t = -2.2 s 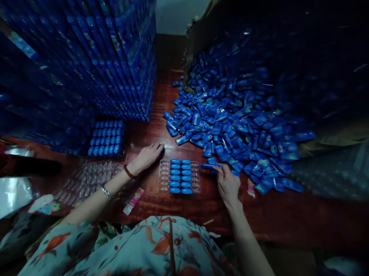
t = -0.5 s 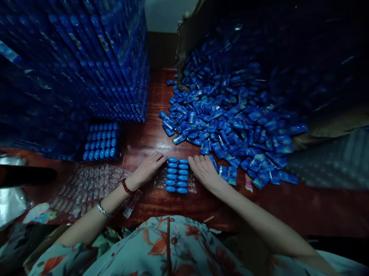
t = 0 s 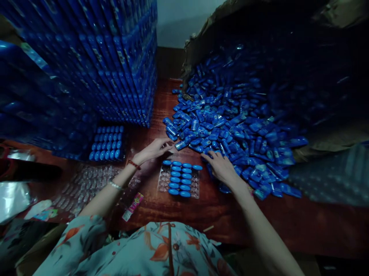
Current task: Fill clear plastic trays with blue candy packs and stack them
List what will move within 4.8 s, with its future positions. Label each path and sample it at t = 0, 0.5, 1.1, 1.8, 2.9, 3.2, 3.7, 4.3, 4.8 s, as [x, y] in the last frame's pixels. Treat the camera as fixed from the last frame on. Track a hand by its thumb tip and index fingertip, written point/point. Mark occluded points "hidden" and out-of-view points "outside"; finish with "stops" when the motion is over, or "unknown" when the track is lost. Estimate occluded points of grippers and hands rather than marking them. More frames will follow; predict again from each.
blue candy pack: hidden [175, 138] [158, 168] [168, 167] stops
blue candy pack: hidden [208, 152] [197, 175] stops
blue candy pack: hidden hidden hidden hidden [174, 124] [165, 134] [156, 182] [168, 175] [165, 171]
blue candy pack: hidden hidden [213, 169] [213, 169] [213, 177] [204, 185] [196, 181] stops
left hand: [174, 149]/[175, 147] [175, 141]/[177, 135] [159, 170]/[157, 166] [162, 170]/[170, 165] [177, 135]/[177, 126] [166, 136]/[169, 131] [152, 184]/[150, 179] [167, 180]/[170, 180] [160, 141]/[162, 136]
right hand: [214, 162]/[203, 154] [205, 161]/[201, 153] [203, 180]/[198, 175] [203, 178]/[195, 174] [208, 178]/[209, 173] [211, 189]/[213, 184] [206, 187]/[192, 182] [202, 189]/[191, 178] [222, 194]/[226, 184]

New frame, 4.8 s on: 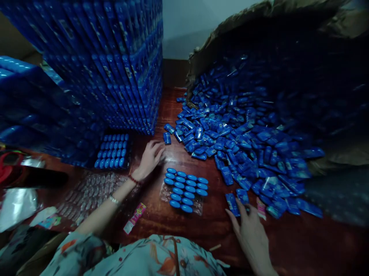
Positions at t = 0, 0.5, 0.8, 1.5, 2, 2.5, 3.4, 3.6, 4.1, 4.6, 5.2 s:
clear plastic tray: [183, 193] [183, 193] [183, 193] [183, 193] [183, 193] [183, 193] [183, 193] [179, 190] [182, 186] stops
blue candy pack: [167, 138] [161, 146] [149, 179] [168, 189] [166, 186] stops
blue candy pack: [232, 203] [211, 207] [201, 199] [200, 198] [201, 191] stops
blue candy pack: hidden hidden hidden hidden [203, 157] [185, 153] [159, 197] [166, 190] stops
blue candy pack: hidden hidden hidden hidden [215, 169] [210, 212] [193, 204] [195, 202] [200, 196] stops
left hand: [163, 150]/[165, 145] [165, 148]/[164, 144] [150, 180]/[148, 174] [164, 196]/[171, 193] [198, 162]/[200, 162] [182, 152]/[185, 151] [158, 195]/[163, 191] [157, 193]/[164, 189] [155, 196]/[159, 198] [168, 154]/[171, 153] [170, 151]/[171, 148]
right hand: [229, 208]/[234, 197] [216, 212]/[215, 205] [211, 209]/[199, 197] [206, 203]/[194, 195] [215, 174]/[219, 164] [215, 212]/[212, 207] [200, 208]/[197, 194] [187, 205]/[180, 194] [166, 194]/[161, 192] [181, 175]/[178, 170] [205, 167]/[205, 165]

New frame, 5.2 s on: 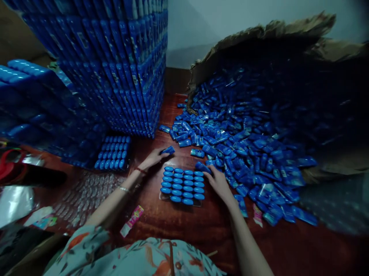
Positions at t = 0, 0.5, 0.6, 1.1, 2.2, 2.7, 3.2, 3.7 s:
blue candy pack: [168, 151] [153, 201] [160, 199] hidden [161, 210] [163, 216] [162, 213] [163, 192]
blue candy pack: [202, 168] [210, 200] [208, 201] [206, 206] [208, 223] [208, 208] [197, 208] [194, 209]
left hand: [170, 154]/[171, 152] [149, 202]/[152, 197] [153, 202]/[159, 196] [159, 201]/[168, 199] [153, 206]/[151, 196] [163, 212]/[161, 205] [163, 213]/[161, 210] [157, 197]/[164, 195]
right hand: [204, 171]/[204, 169] [210, 203]/[209, 194] [209, 203]/[208, 193] [210, 207]/[212, 202] [213, 217]/[216, 220] [210, 215]/[212, 204] [209, 219]/[195, 207] [202, 218]/[191, 207]

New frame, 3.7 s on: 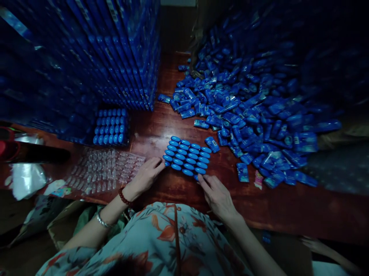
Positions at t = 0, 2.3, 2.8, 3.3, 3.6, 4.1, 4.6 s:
clear plastic tray: [186, 159] [103, 128] [95, 126] stops
clear plastic tray: [101, 171] [101, 171] [99, 175] [152, 168] [183, 165] [183, 173] [184, 183]
right hand: [205, 184]/[194, 176] [97, 92]/[97, 100] [126, 159]/[123, 145] [234, 105]/[239, 101] [216, 116]/[220, 110] [226, 137]/[221, 134] [214, 163]/[216, 159]

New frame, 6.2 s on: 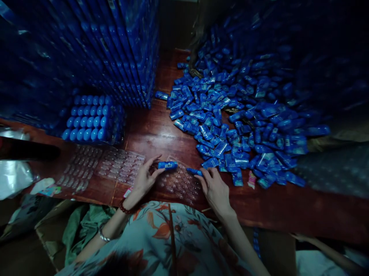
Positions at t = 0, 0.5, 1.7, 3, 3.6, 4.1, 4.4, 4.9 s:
clear plastic tray: [180, 182] [176, 182] [175, 189] [180, 172] stops
blue candy pack: [167, 165] [173, 167] [174, 174] [182, 153] stops
blue candy pack: [194, 172] [186, 171] [184, 173] [191, 155] stops
blue candy pack: hidden hidden hidden [165, 137] [176, 161] [178, 162] [178, 161] [178, 159]
blue candy pack: hidden hidden hidden [196, 166] [187, 161] [191, 160] stops
left hand: [163, 168]/[163, 157] [162, 180]/[173, 172] [167, 181]/[175, 176] [163, 142]/[165, 138] [170, 166]/[176, 163] [173, 167]/[177, 168] [175, 167]/[180, 165] [203, 149]/[196, 142]
right hand: [198, 176]/[198, 169] [192, 177]/[188, 169] [187, 178]/[178, 170] [197, 172]/[194, 166] [191, 168]/[182, 159] [207, 154]/[204, 149] [199, 146]/[203, 143] [218, 153]/[221, 150]

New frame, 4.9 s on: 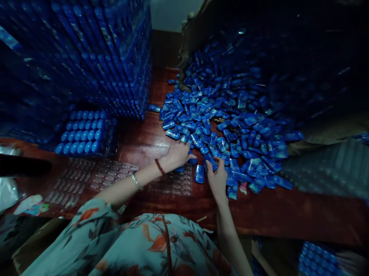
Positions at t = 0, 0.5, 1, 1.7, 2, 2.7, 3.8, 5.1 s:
clear plastic tray: [172, 179] [172, 179] [172, 179] [172, 179] [172, 172] [170, 170] stops
blue candy pack: [192, 160] [196, 156] [189, 148] [168, 171] [167, 170] [166, 166] stops
blue candy pack: [210, 163] [189, 178] [177, 176] [177, 171] [178, 170] [176, 166] stops
blue candy pack: hidden hidden hidden hidden hidden [176, 132] [167, 176] [168, 173]
blue candy pack: [199, 174] [199, 174] [199, 174] [199, 174] [199, 174] [205, 175] [178, 176] [178, 176]
blue candy pack: hidden hidden hidden hidden hidden [209, 162] [209, 162] [202, 171]
left hand: [194, 157]/[187, 151] [195, 161]/[195, 150] [186, 149]/[188, 147] [162, 176]/[169, 171] [169, 175]/[173, 172] [175, 138]/[176, 134] [161, 180]/[168, 175] [157, 147]/[159, 141]
right hand: [208, 161]/[211, 158] [191, 180]/[192, 175] [186, 181]/[174, 175] [187, 177]/[175, 169] [188, 178]/[178, 170] [202, 177]/[206, 171] [181, 180]/[175, 174] [207, 174]/[207, 169]

